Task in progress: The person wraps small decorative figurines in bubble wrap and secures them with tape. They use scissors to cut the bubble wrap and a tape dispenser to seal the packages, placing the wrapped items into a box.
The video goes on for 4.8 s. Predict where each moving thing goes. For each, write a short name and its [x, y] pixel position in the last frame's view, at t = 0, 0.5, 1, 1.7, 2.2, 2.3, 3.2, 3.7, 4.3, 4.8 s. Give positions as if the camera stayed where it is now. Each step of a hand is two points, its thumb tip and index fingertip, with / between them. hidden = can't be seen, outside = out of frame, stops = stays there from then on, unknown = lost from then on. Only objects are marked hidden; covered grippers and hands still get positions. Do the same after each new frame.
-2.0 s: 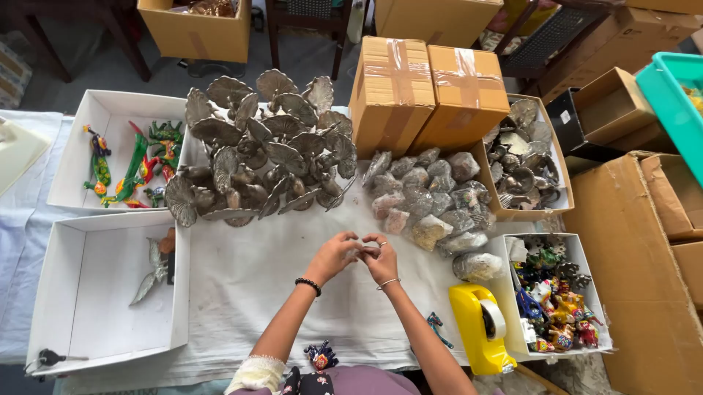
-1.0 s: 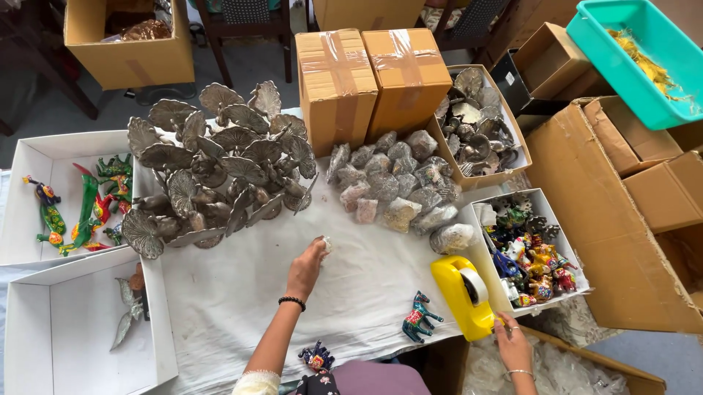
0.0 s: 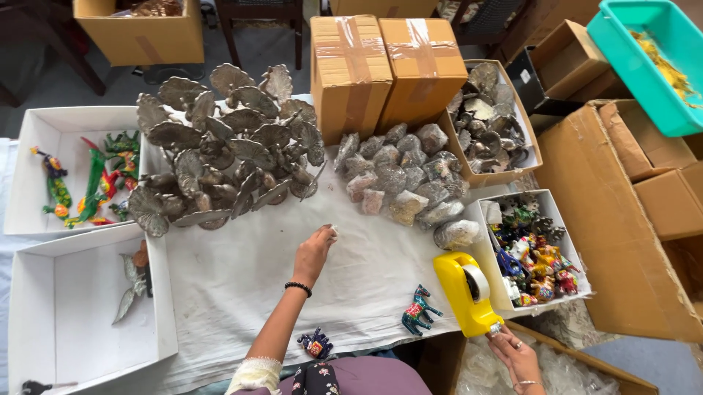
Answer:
strip of clear tape: hidden hidden [489, 334] [414, 286] [352, 247] [339, 245] [334, 244] hidden hidden hidden
left hand: [334, 238]/[331, 236] [331, 240]/[329, 236] [331, 240]/[330, 237] [332, 239]/[331, 234] [329, 238]/[329, 231] [329, 239]/[329, 231] [326, 246]/[334, 233] [319, 244]/[333, 233] [328, 249]/[334, 236] [340, 253]/[337, 219]
right hand: [500, 337]/[492, 336] [493, 338]/[488, 337] [488, 337]/[495, 334] [494, 333]/[507, 328] [360, 246]/[370, 225] [340, 247]/[352, 222] [333, 247]/[346, 231] [335, 255]/[347, 234] [331, 243]/[345, 243] [342, 263]/[340, 256]

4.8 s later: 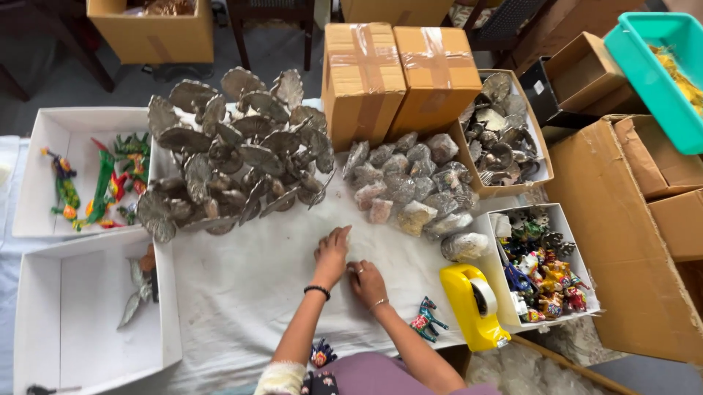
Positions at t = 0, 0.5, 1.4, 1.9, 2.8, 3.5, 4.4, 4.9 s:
small bubble-wrapped figurine: [342, 241] [338, 238] [416, 239] [440, 241] [433, 244] stops
white painted elephant figurine: hidden hidden hidden hidden hidden hidden [355, 275] [323, 257]
left hand: [350, 263]/[347, 228] [349, 247]/[331, 218] [412, 245]/[416, 237] [425, 238]/[438, 228] [410, 257]/[416, 245] [291, 269]/[291, 264] [356, 263]/[360, 260] [327, 260]/[320, 244]
right hand: [352, 273]/[350, 267] [355, 272]/[351, 262] [353, 280]/[353, 269] [357, 273]/[355, 260] [355, 276]/[350, 270] [513, 248]/[521, 234] [406, 270]/[404, 259] [482, 356]/[499, 348]

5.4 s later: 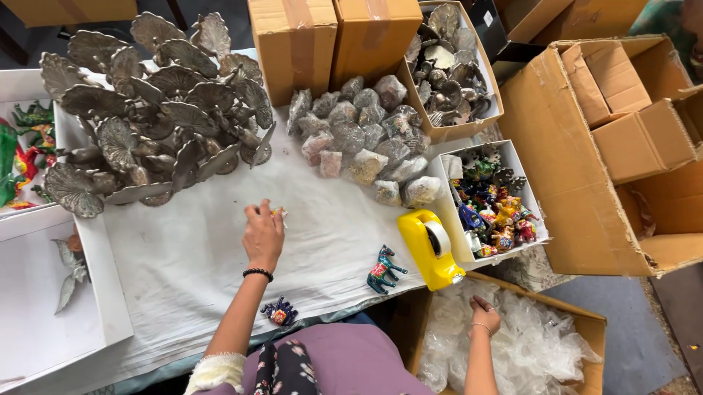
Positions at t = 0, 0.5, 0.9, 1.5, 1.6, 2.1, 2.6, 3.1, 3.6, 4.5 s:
white painted elephant figurine: [278, 214] [264, 221] stops
clear bubble wrap sheet: hidden hidden hidden [452, 328] [446, 328] [270, 174] [267, 217] [291, 233] [304, 208] [238, 227]
left hand: [281, 214]/[268, 204] [363, 237]/[365, 227] [470, 335]/[480, 298] [478, 337]/[472, 345] [476, 328]/[480, 332] [353, 184]/[347, 178] [336, 238]/[328, 213] [358, 232]/[332, 205] [245, 217]/[229, 205] [178, 270]/[153, 269]
right hand: [473, 299]/[476, 296] [478, 301]/[491, 288] [488, 332]/[486, 325] [450, 328]/[472, 307] [449, 326]/[471, 306] unknown

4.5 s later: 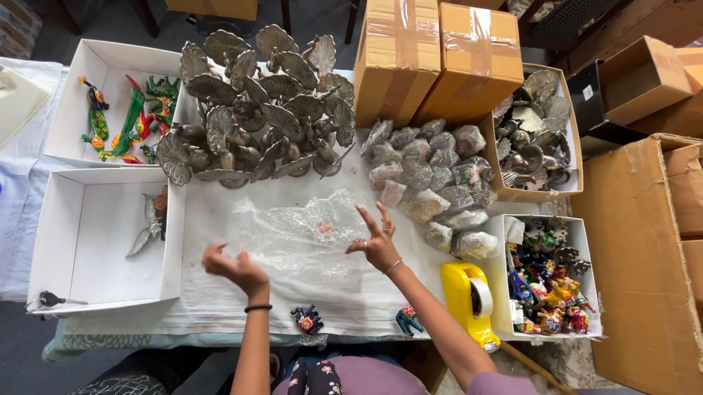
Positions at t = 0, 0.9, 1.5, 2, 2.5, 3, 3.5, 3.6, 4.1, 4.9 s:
white painted elephant figurine: [324, 229] [384, 242] [381, 222] [369, 229] [371, 224] [354, 211] [360, 214] [361, 212] [386, 213] [384, 216]
clear bubble wrap sheet: [302, 233] [315, 246] [314, 231] [313, 234] [310, 222] [314, 224] [320, 226] [321, 227] [321, 219] [325, 221]
left hand: [242, 256]/[223, 249] [357, 251]/[332, 222] [328, 260]/[325, 229] [325, 236]/[323, 225] [323, 273]/[323, 217] [342, 269]/[338, 225] [324, 274]/[329, 241] [320, 285]/[334, 254] [291, 264]/[313, 268] [316, 279]/[308, 234]
right hand: [351, 247]/[346, 252] [398, 248]/[391, 235] [389, 227]/[388, 217] [366, 241]/[372, 222] [363, 238]/[371, 213] [349, 225]/[357, 198] [353, 229]/[362, 202] [357, 228]/[363, 202] [385, 228]/[390, 204] [424, 250]/[428, 238]

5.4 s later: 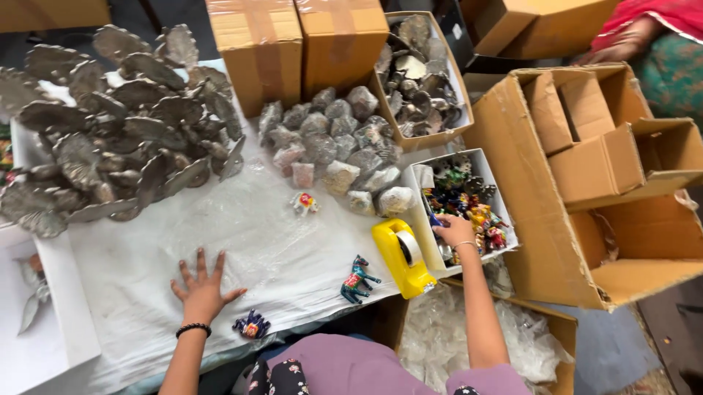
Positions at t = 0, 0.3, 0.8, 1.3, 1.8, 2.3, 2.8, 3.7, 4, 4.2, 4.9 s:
clear bubble wrap sheet: [242, 230] [234, 236] [226, 240] [221, 240] [217, 239] [212, 240] [205, 242] [206, 232] stops
blue-handled scissors: [434, 218] [435, 231] [296, 284] [304, 313] [286, 295] [277, 282] [262, 269] [231, 242] [209, 227] [201, 222] [196, 219]
left hand: [247, 292]/[223, 251] [240, 298]/[243, 280] [262, 293]/[256, 278] [250, 296]/[249, 292] [248, 297]/[247, 295] [241, 302]/[240, 297] [236, 303]/[234, 300] [226, 308]/[222, 305] [227, 308]/[222, 306] [220, 308]/[214, 306] [219, 309]/[214, 308]
right hand: [435, 228]/[439, 218] [430, 232]/[431, 231] [306, 298]/[302, 282] [304, 325]/[307, 317] [289, 306]/[290, 310] [280, 291]/[282, 296] [267, 278]/[269, 283] [239, 248]/[243, 252] [217, 231]/[225, 242] [210, 227]/[218, 238] [210, 225]/[216, 231]

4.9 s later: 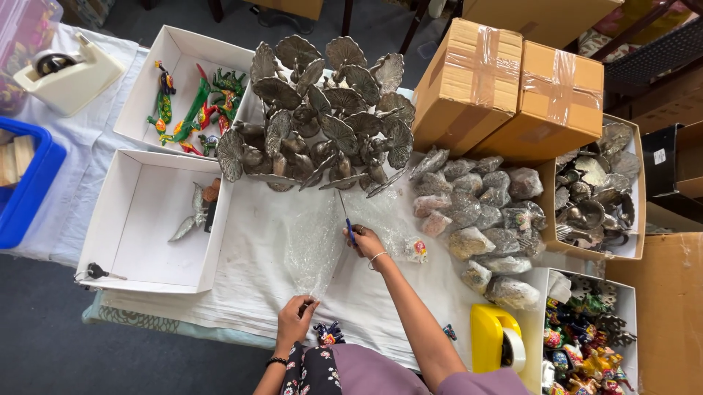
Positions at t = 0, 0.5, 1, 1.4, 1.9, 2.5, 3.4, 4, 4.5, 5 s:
white painted elephant figurine: [418, 250] [418, 250] [418, 250] [413, 249] [402, 246] [367, 252] [373, 255] stops
clear bubble wrap sheet: [351, 236] [382, 231] [382, 231] [382, 231] [365, 232] [362, 240] [370, 237] [379, 235] [373, 237] [368, 236]
clear bubble wrap offcut: hidden [249, 249] [177, 223] [179, 244] stops
blue-handled scissors: [348, 223] [386, 306] [403, 320] stops
left hand: [317, 302]/[312, 299] [266, 267]/[264, 267] [184, 257]/[169, 261] [231, 230]/[224, 220] [367, 282]/[372, 278] [358, 296]/[362, 293] [356, 302]/[358, 301] [369, 239]/[369, 236] [365, 235]/[368, 245] [362, 239]/[364, 238]
right hand: [344, 228]/[343, 234] [392, 318]/[397, 307] [421, 280]/[420, 272] [400, 254]/[413, 242] [399, 254]/[407, 237] [373, 262]/[364, 233] [377, 258]/[376, 242] [396, 236]/[399, 237] [388, 231]/[391, 231] [387, 266]/[379, 241]

